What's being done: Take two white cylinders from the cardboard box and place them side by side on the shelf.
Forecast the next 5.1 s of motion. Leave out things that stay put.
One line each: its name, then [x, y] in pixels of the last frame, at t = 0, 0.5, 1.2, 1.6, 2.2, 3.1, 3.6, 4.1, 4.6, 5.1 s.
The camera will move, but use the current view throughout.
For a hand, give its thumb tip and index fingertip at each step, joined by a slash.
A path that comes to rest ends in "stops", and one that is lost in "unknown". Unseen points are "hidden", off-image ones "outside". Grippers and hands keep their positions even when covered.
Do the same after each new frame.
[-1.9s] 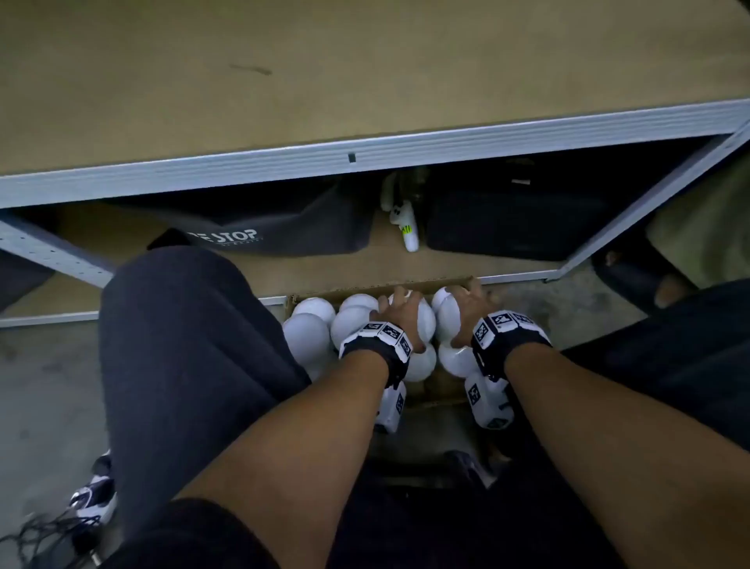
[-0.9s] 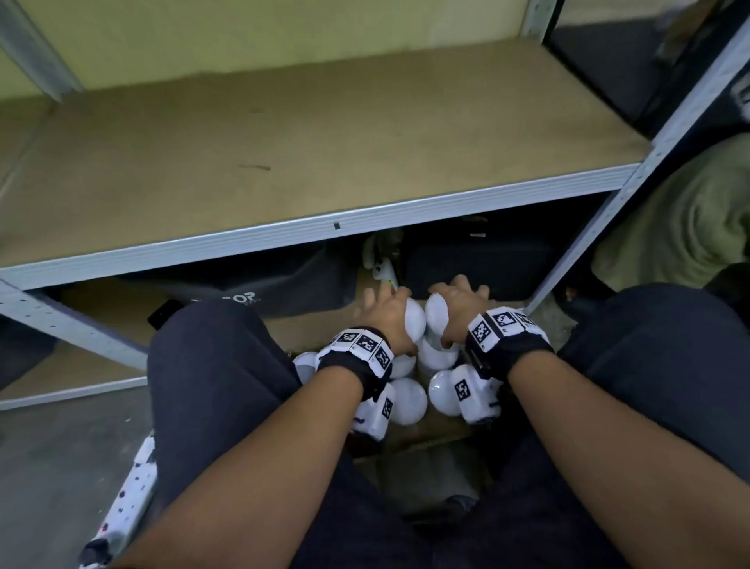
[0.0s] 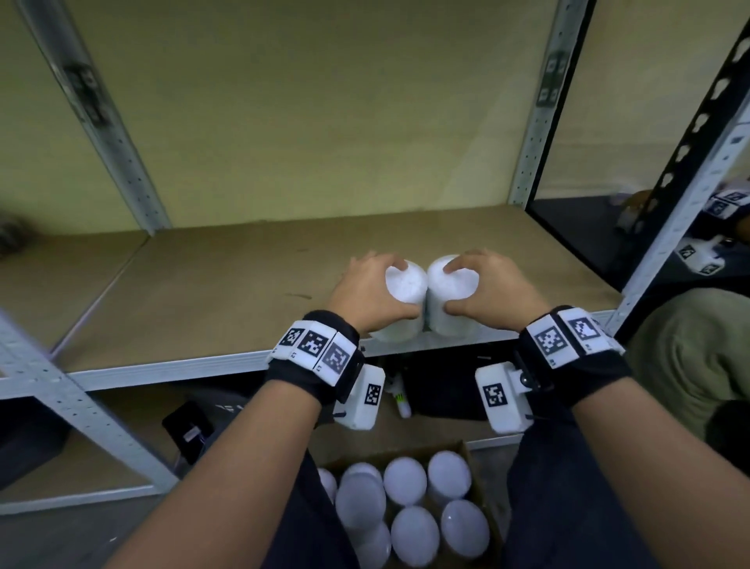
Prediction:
white cylinder: [401, 300] [401, 294] [397, 292] [402, 278] [418, 238] [422, 205] stops
white cylinder: [451, 296] [445, 289] [446, 290] [449, 276] [455, 236] [453, 205] [459, 204] stops
left hand: [417, 308]/[406, 270] [412, 296]/[401, 267] [388, 287]/[401, 282] [397, 269]/[409, 264] [415, 227]/[421, 222] [418, 202]/[430, 188] [424, 226]/[421, 204] [389, 313]/[385, 286] [350, 458]/[344, 419] [336, 520]/[331, 485]
right hand: [444, 308]/[444, 273] [437, 293]/[440, 267] [458, 288]/[448, 281] [460, 271]/[453, 263] [461, 225]/[457, 223] [465, 197]/[455, 189] [457, 225]/[453, 207] [419, 313]/[414, 295] [386, 435]/[383, 409] [362, 524]/[360, 468]

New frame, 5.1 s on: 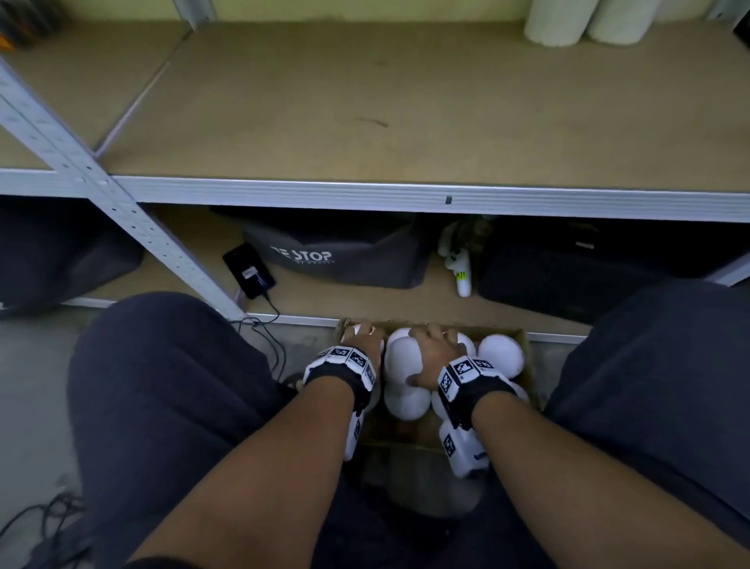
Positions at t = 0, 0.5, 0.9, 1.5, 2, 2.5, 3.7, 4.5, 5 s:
white cylinder: [363, 350] [361, 354] [378, 340] [431, 231] [450, 111] [449, 105] [461, 29] outside outside
white cylinder: [407, 361] [400, 359] [417, 338] [489, 231] [517, 115] [512, 120] [507, 34] outside outside
left hand: [384, 372]/[381, 341] [366, 383]/[374, 340] [393, 375]/[386, 328] [442, 262]/[448, 185] [480, 117]/[454, 68] [465, 111]/[456, 59] [450, 15]/[470, 5] outside [450, 32]/outside
right hand: [409, 381]/[413, 332] [396, 390]/[390, 339] [411, 360]/[409, 321] [480, 257]/[490, 174] [503, 118]/[518, 71] [514, 114]/[527, 70] [528, 9]/[514, 2] outside [504, 31]/[519, 14]

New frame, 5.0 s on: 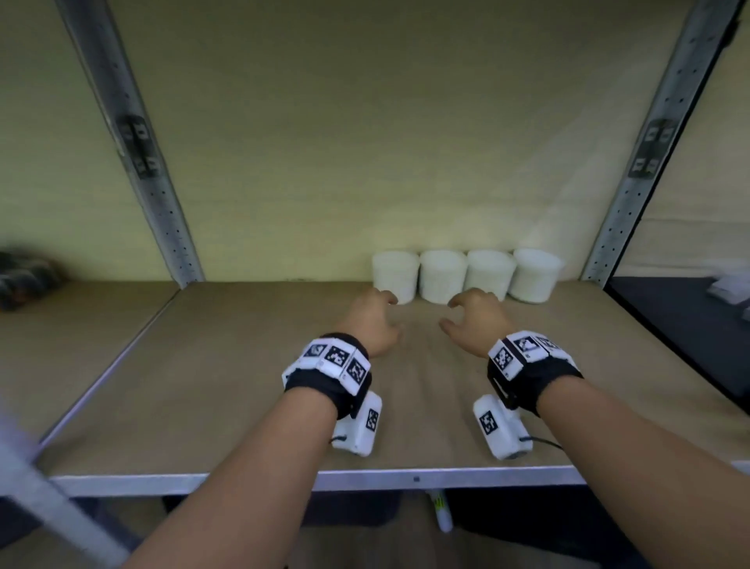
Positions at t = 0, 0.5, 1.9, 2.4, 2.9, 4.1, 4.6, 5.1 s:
white cylinder: outside outside outside outside outside [431, 449] [414, 424] [413, 432]
white cylinder: outside outside outside outside outside [510, 461] [478, 432] [480, 434]
left hand: [400, 326]/[395, 298] [443, 476]/[433, 431] outside outside outside [445, 445]/[434, 390] [423, 429]/[412, 383] [415, 430]/[415, 401]
right hand: [442, 320]/[450, 304] [476, 471]/[480, 445] outside outside outside [479, 452]/[478, 398] [458, 429]/[456, 386] [489, 431]/[475, 406]

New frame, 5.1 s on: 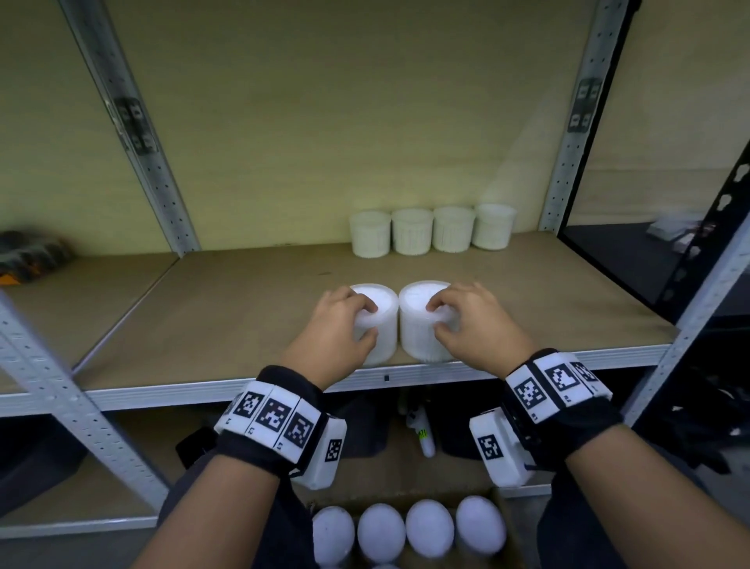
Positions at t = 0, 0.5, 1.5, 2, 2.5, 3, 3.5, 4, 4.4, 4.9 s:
white cylinder: [374, 324] [349, 317] [293, 259] [295, 241] stops
white cylinder: [425, 320] [400, 309] [331, 252] [329, 238] stops
left hand: [376, 324]/[377, 306] [341, 310]/[348, 298] [280, 249]/[289, 241] [277, 235]/[290, 226] [296, 251]/[296, 231] [321, 304]/[321, 285] [344, 445]/[342, 443] [337, 565]/[333, 532] outside/[345, 549] outside
right hand: [436, 324]/[427, 309] [406, 306]/[398, 297] [332, 242]/[330, 241] [334, 227]/[330, 229] [343, 263]/[341, 244] [348, 321]/[346, 312] [368, 457]/[381, 455] [350, 545]/[379, 525] outside/[372, 558] [367, 546]/[368, 560]

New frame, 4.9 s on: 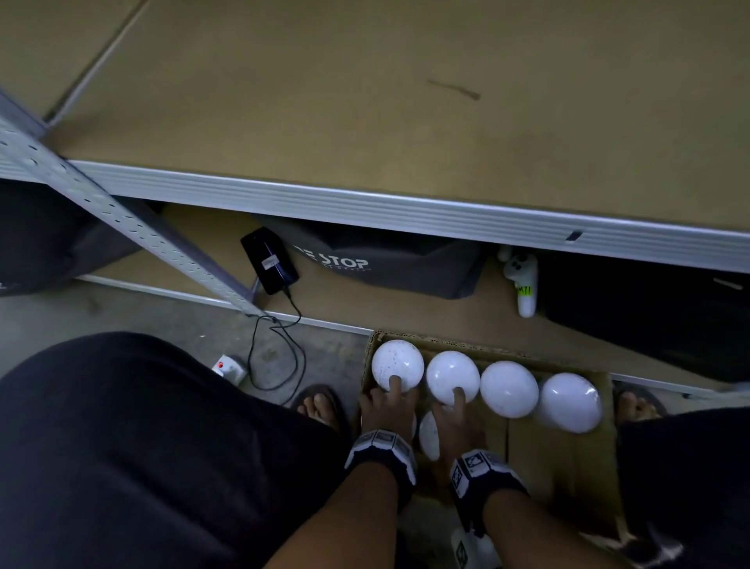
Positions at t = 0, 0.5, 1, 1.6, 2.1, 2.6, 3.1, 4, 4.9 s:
white cylinder: [393, 425] [407, 415] [464, 369] [661, 289] [688, 112] [713, 95] [721, 76] outside outside
white cylinder: [438, 435] [456, 436] [533, 417] outside outside outside outside outside outside
left hand: [411, 440]/[413, 431] [424, 427]/[422, 369] [477, 412]/[469, 331] outside/[749, 134] outside/[714, 30] outside [744, 47]/[717, 22] outside outside
right hand: [437, 394]/[434, 401] [441, 456]/[441, 397] [504, 436]/[500, 357] outside outside outside outside outside outside

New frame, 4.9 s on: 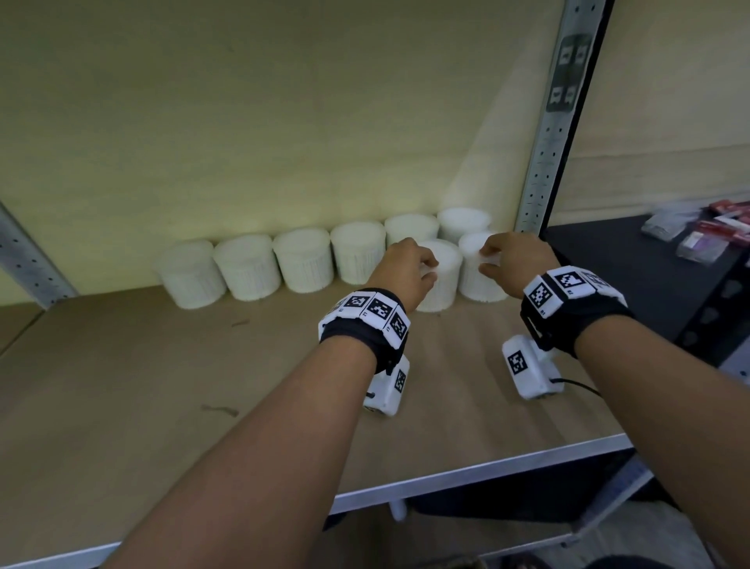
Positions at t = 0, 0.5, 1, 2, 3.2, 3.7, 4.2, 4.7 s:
white cylinder: outside outside outside outside outside outside [343, 548] [324, 473]
white cylinder: outside outside outside outside outside [471, 527] [446, 419] [413, 388]
left hand: [434, 270]/[433, 260] [443, 331]/[431, 293] [445, 550]/[440, 507] outside outside/[400, 562] outside/[401, 543] outside/[349, 462] [347, 483]/[329, 426]
right hand: [482, 264]/[486, 251] [489, 334]/[489, 307] [478, 547]/[479, 520] outside outside outside/[458, 537] outside/[429, 466] [391, 457]/[397, 399]

